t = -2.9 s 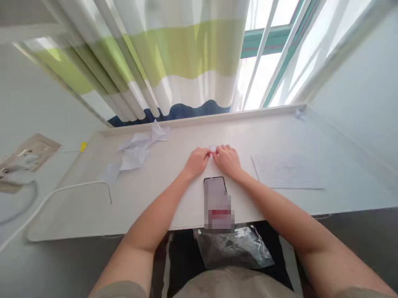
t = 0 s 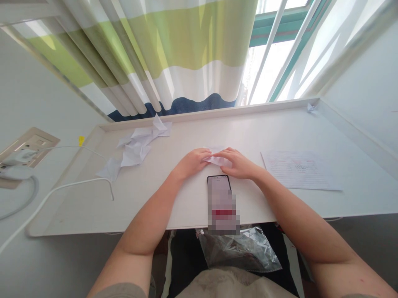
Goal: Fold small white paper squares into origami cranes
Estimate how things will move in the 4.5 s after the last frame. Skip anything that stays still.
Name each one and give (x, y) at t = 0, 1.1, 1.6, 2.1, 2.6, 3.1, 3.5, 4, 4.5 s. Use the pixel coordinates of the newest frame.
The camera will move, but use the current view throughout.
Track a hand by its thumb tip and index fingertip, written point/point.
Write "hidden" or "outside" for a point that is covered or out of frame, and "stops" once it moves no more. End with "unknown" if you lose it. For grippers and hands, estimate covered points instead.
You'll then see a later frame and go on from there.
small white origami paper: (216, 157) (212, 151) (209, 149) (217, 149) (216, 151) stops
left hand: (209, 161)/(214, 159) (205, 152)/(203, 155) (205, 152)/(206, 144) (203, 156)/(209, 150) (205, 156)/(206, 153) (207, 156)/(209, 148) (205, 155)/(210, 149) (210, 166)/(214, 163) (208, 160)/(211, 158)
right hand: (222, 167)/(211, 157) (217, 155)/(220, 153) (213, 164)/(205, 154) (222, 159)/(220, 144) (224, 153)/(225, 144) (223, 154)/(221, 151) (223, 153)/(223, 154) (225, 156)/(222, 157) (222, 158)/(218, 154)

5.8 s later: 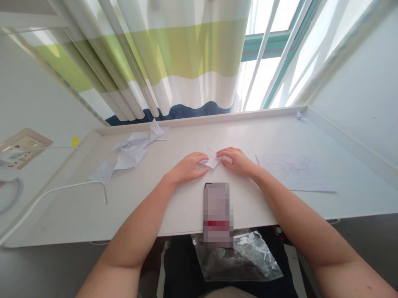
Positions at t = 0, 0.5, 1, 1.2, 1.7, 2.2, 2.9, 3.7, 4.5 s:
left hand: (206, 170)/(211, 162) (202, 159)/(203, 155) (204, 159)/(208, 155) (204, 161)/(207, 157) (204, 161)/(205, 154) (205, 162)/(210, 153) (204, 163)/(207, 154) (206, 163)/(210, 156) (209, 172)/(211, 161)
right hand: (222, 161)/(215, 159) (218, 155)/(219, 159) (211, 156)/(216, 144) (222, 150)/(225, 144) (216, 158)/(214, 156) (217, 158)/(214, 153) (217, 158)/(213, 153) (217, 158)/(215, 156) (226, 161)/(214, 158)

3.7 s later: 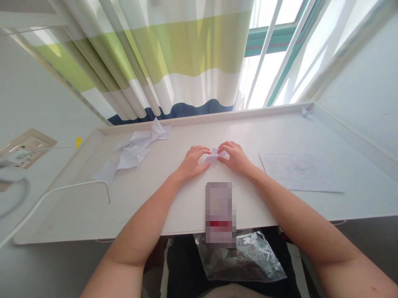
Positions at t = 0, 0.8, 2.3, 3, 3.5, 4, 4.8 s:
left hand: (208, 163)/(212, 155) (211, 172)/(213, 160) (208, 160)/(210, 152) (206, 161)/(214, 145) (207, 163)/(209, 158) (206, 162)/(211, 157) (207, 154)/(206, 156)
right hand: (219, 157)/(217, 155) (228, 160)/(216, 157) (226, 149)/(224, 147) (220, 155)/(214, 145) (225, 160)/(222, 159) (224, 156)/(219, 157) (225, 153)/(219, 153)

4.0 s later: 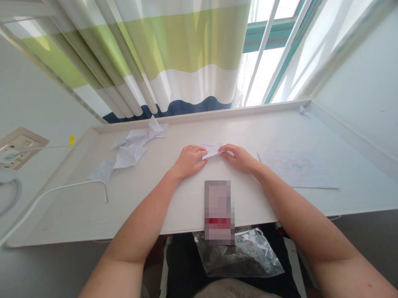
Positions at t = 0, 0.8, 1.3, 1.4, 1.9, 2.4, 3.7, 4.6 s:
left hand: (205, 160)/(209, 155) (206, 153)/(205, 154) (209, 161)/(209, 159) (210, 160)/(209, 160) (211, 150)/(209, 155) (206, 144)/(208, 148) (208, 150)/(205, 142) (210, 149)/(205, 136)
right hand: (223, 154)/(218, 155) (224, 151)/(218, 151) (217, 166)/(213, 157) (219, 164)/(214, 159) (218, 150)/(216, 151) (222, 145)/(220, 139) (217, 149)/(217, 143) (217, 153)/(216, 145)

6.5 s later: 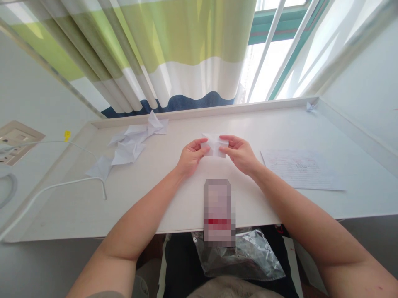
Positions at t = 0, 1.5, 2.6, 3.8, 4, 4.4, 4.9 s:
small white origami paper: (214, 145) (214, 152) (215, 154) (214, 158) stops
left hand: (212, 148)/(207, 141) (216, 148)/(214, 147) (223, 158)/(214, 152) (211, 157)/(213, 155) (209, 158)/(211, 156) (209, 159)/(211, 158) (208, 158)/(210, 153)
right hand: (218, 148)/(219, 139) (216, 148)/(216, 151) (216, 145)/(220, 151) (216, 156)/(211, 156) (215, 162)/(211, 161) (214, 160)/(215, 163) (216, 154)/(214, 156)

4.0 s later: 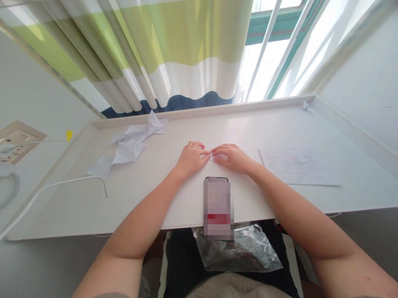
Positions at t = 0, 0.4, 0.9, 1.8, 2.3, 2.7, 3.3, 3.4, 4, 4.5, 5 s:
left hand: (209, 156)/(211, 155) (208, 157)/(210, 156) (207, 156)/(210, 152) (207, 156)/(208, 151) (208, 156)/(210, 155) (208, 156)/(210, 154) (208, 159)/(211, 159) (208, 161)/(213, 160) (207, 164)/(211, 160) (208, 163)/(213, 162) (212, 158)/(212, 161)
right hand: (215, 160)/(211, 159) (213, 158)/(214, 161) (215, 152)/(213, 154) (216, 154)/(205, 148) (213, 152)/(209, 152) (215, 154)/(213, 156) (217, 157)/(212, 158) (216, 156)/(213, 158) (217, 149)/(216, 150) (217, 151)/(214, 151) (217, 153)/(213, 150)

